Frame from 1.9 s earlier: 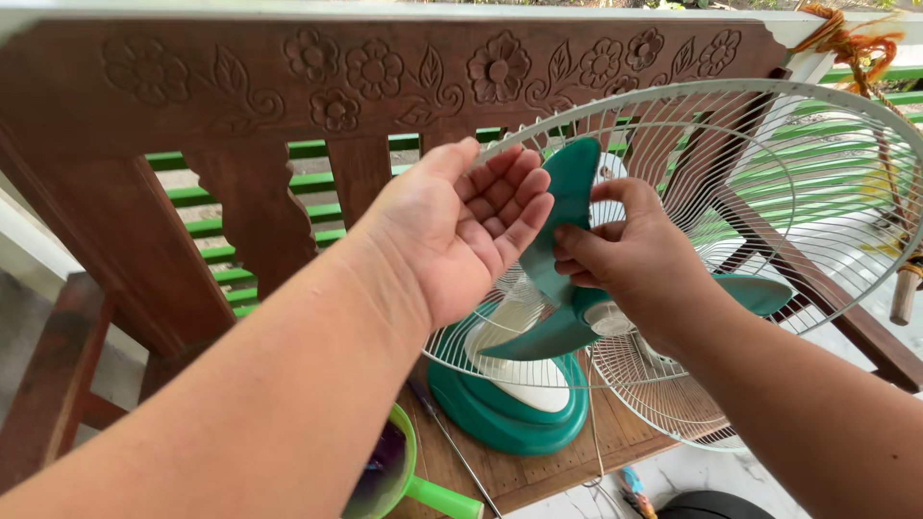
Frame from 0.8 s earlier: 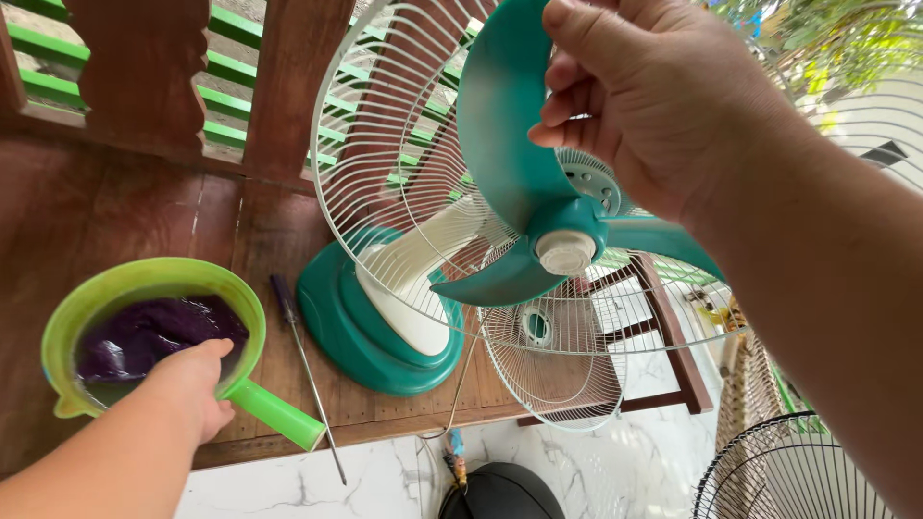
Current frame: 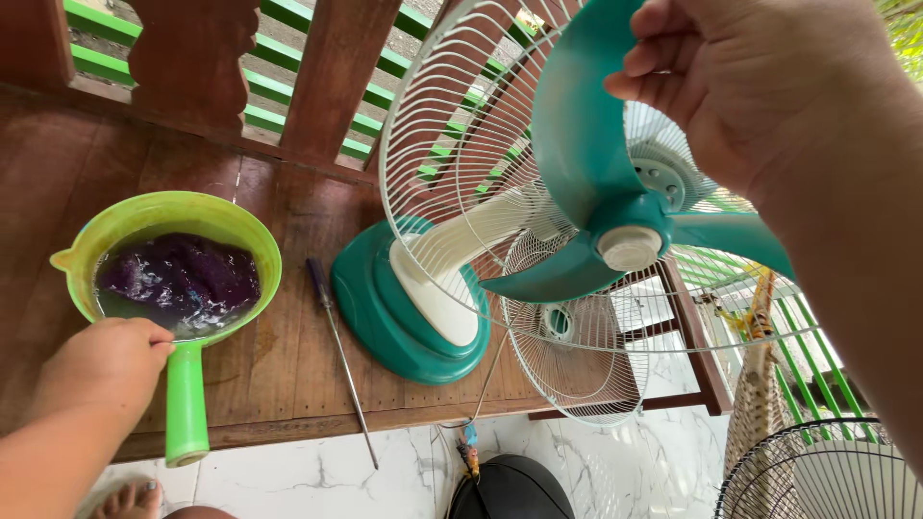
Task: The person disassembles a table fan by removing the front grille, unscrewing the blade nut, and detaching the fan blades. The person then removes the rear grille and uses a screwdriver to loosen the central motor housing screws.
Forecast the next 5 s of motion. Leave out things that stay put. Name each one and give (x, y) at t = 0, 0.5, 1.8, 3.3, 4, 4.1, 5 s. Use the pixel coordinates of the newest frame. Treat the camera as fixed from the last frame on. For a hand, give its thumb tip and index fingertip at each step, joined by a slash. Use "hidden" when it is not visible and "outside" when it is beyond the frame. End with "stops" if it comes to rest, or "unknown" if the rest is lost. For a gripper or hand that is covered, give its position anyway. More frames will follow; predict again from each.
green plastic water dipper: (176, 274) (99, 253) (251, 208) stops
teal and white table fan: (541, 216) (587, 210) (498, 171) (509, 110) (537, 115) (534, 119) (532, 128)
teal three-blade fan propeller: (623, 223) (665, 237) (606, 173) (537, 151) (579, 147) (574, 153) (569, 161)
white blade nut: (629, 248) (629, 248) (629, 248) (523, 170) (544, 182) (552, 189) (548, 195)
left hand: (166, 348)/(160, 345) (92, 337)/(84, 334) (320, 227)/(322, 203) (558, 78)/(556, 66) (604, 110)/(569, 127) (591, 118)/(549, 134) (575, 125)/(538, 142)
right hand: outside outside outside (534, 165)/(498, 178) (566, 179)/(527, 182) (565, 173)/(529, 184) (524, 180)/(550, 212)

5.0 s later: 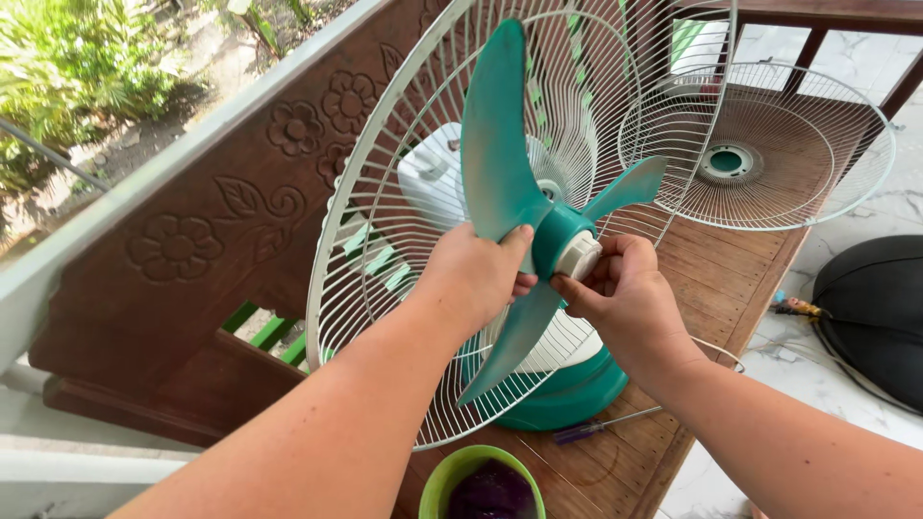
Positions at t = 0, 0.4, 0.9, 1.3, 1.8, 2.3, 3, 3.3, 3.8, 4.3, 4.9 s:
teal and white table fan: (505, 216) (513, 209) (516, 205) (519, 198) (521, 198) (524, 195) (523, 196) (524, 196) stops
left hand: (528, 228)/(529, 256) (519, 223)/(514, 245) (515, 226)/(509, 247) (513, 222)/(510, 244) stops
right hand: (558, 280)/(594, 252) (564, 288)/(593, 247) (569, 290)/(587, 253) (582, 289)/(597, 253) (583, 290)/(595, 260) (580, 287)/(593, 262) (575, 285)/(592, 259) (576, 285)/(592, 258) (572, 284)/(589, 257) stops

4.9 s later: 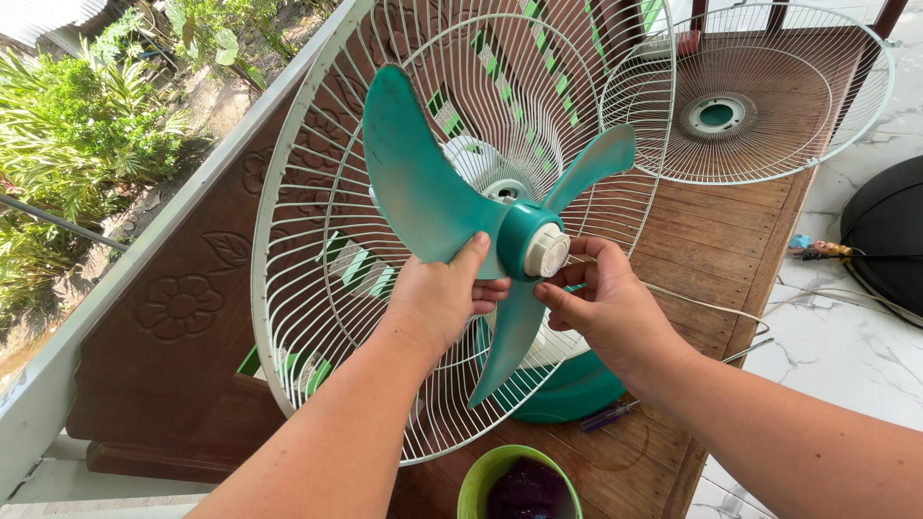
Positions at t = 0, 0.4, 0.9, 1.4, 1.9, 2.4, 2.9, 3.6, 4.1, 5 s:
teal and white table fan: (490, 202) (487, 203) (455, 218) (474, 202) (463, 169) (528, 198) (470, 166) (576, 231) (587, 240) (479, 163)
teal three-blade fan propeller: (525, 241) (523, 241) (524, 230) (547, 194) (487, 178) (567, 158) (578, 137) (593, 109) (594, 110) (577, 122)
white blade nut: (547, 252) (547, 252) (555, 245) (589, 194) (588, 184) (587, 175) hidden hidden hidden hidden
left hand: (483, 236)/(488, 252) (483, 238)/(490, 258) (498, 237)/(484, 272) (525, 218)/(535, 228) (635, 244)/(554, 216) (489, 72)/(467, 28) (639, 12)/outside (540, 30)/outside (530, 52)/outside (541, 178)/(547, 130)
right hand: (539, 286)/(560, 250) (581, 231)/(555, 256) (574, 200)/(575, 227) (595, 162)/(610, 174) (574, 165)/(589, 164) (591, 139)/(603, 147) (603, 120)/(592, 138) (610, 107)/(622, 137) (609, 115)/(620, 139) (592, 119)/(608, 143)

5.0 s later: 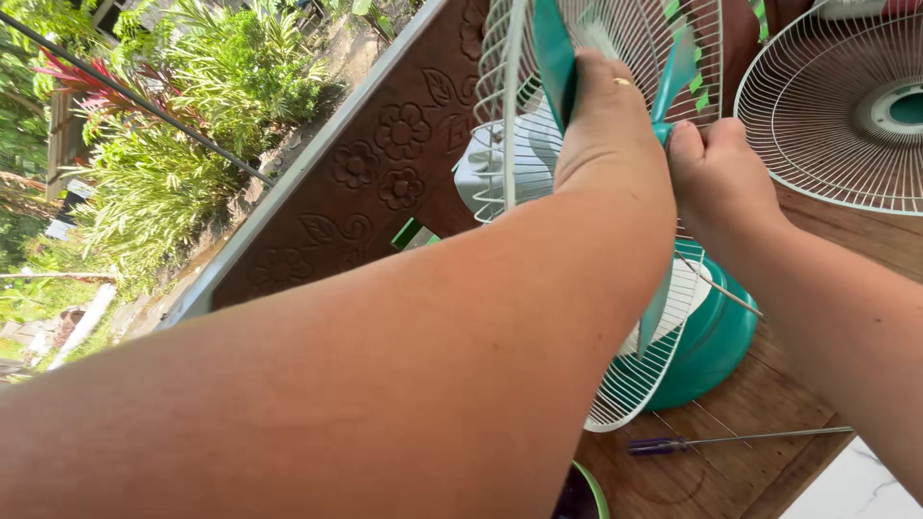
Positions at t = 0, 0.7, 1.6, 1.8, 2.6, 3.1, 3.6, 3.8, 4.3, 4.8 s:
teal and white table fan: (541, 166) (528, 181) (529, 182) (527, 190) (533, 195) (529, 193) (565, 154) stops
teal three-blade fan propeller: (659, 133) (634, 100) (647, 116) (657, 132) (658, 144) (652, 150) (630, 167) (624, 166) stops
white blade nut: hidden hidden (663, 130) (674, 153) (672, 173) (662, 178) (653, 173) stops
left hand: (603, 195)/(622, 136) (660, 247)/(693, 116) (631, 242)/(636, 199) (637, 239)/(635, 210) (637, 263)/(630, 203) (623, 255)/(617, 208) (594, 253)/(581, 201) (590, 246)/(577, 190) (601, 246)/(582, 180) (605, 250)/(570, 197)
right hand: (685, 125)/(706, 150) (683, 114)/(689, 128) (673, 128)/(690, 131) (676, 175)/(694, 131) (668, 139)/(681, 152) (664, 135)/(672, 198) (651, 187)/(658, 163) (644, 180)/(654, 173) (643, 196)/(662, 175) (637, 164)/(660, 181)

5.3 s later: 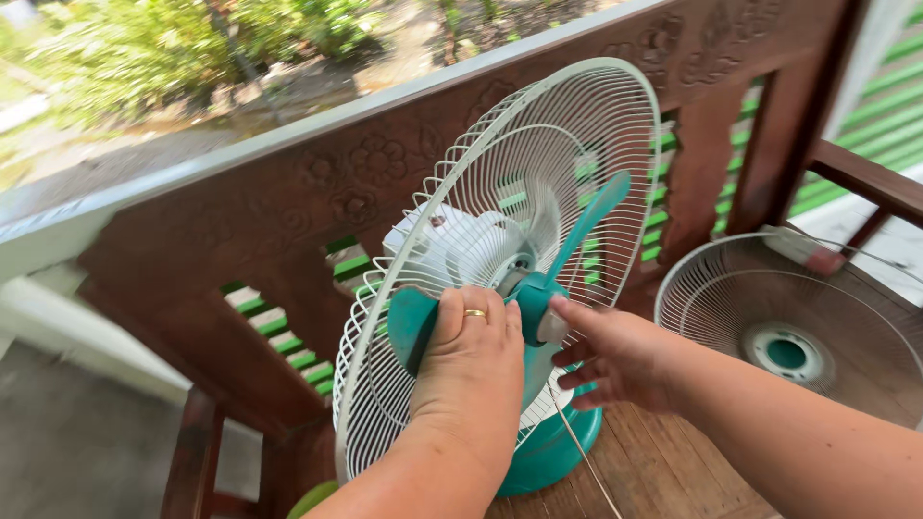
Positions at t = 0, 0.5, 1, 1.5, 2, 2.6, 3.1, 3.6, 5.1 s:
teal and white table fan: (498, 271) (510, 272) (512, 277) stops
left hand: (492, 376)/(496, 300) (483, 344)/(498, 285) (478, 362)/(479, 327) (482, 361)/(482, 350) (476, 363)/(479, 351) (476, 364)/(482, 350) (477, 366)/(483, 346) (479, 372)/(485, 346) (494, 356)/(489, 329)
right hand: (554, 302)/(552, 339) (557, 305)/(549, 346) (550, 308)/(548, 341) (558, 298)/(548, 318) (565, 289)/(553, 315) (581, 286)/(565, 316) (560, 292)/(556, 315) (560, 284)/(553, 314) (585, 285)/(565, 319)

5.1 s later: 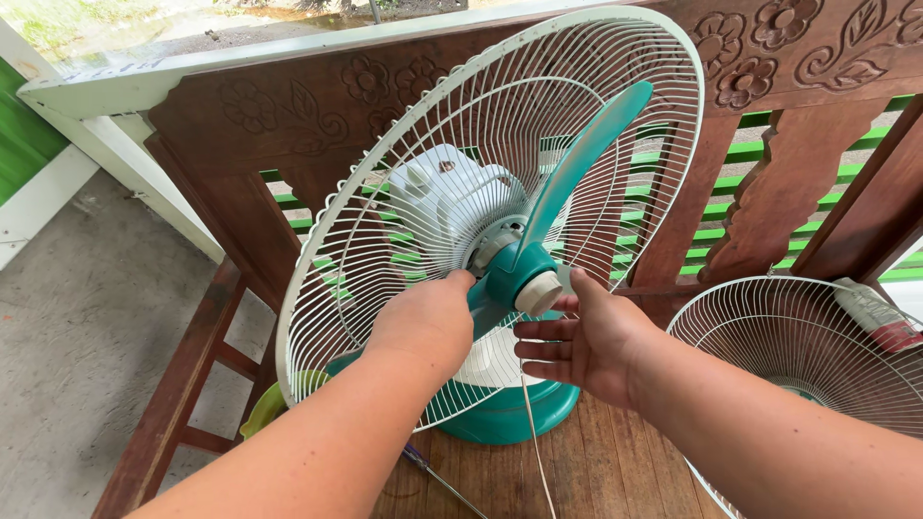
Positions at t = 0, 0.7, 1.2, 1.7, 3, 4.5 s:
teal three-blade fan propeller: (522, 275) (523, 276) (522, 277) (520, 278) (522, 288) (587, 332)
white blade nut: (538, 293) (539, 296) (543, 299) (553, 305) hidden (635, 393)
left hand: (456, 315)/(462, 288) (451, 321)/(466, 288) (449, 318)/(465, 285) (448, 320)/(465, 286) (520, 322)/(487, 269) (587, 353)/(547, 305)
right hand: (572, 274)/(545, 302) (535, 274)/(535, 284) (555, 271)/(530, 310) (556, 266)/(534, 305) (534, 314)/(528, 314) (611, 354)/(603, 361)

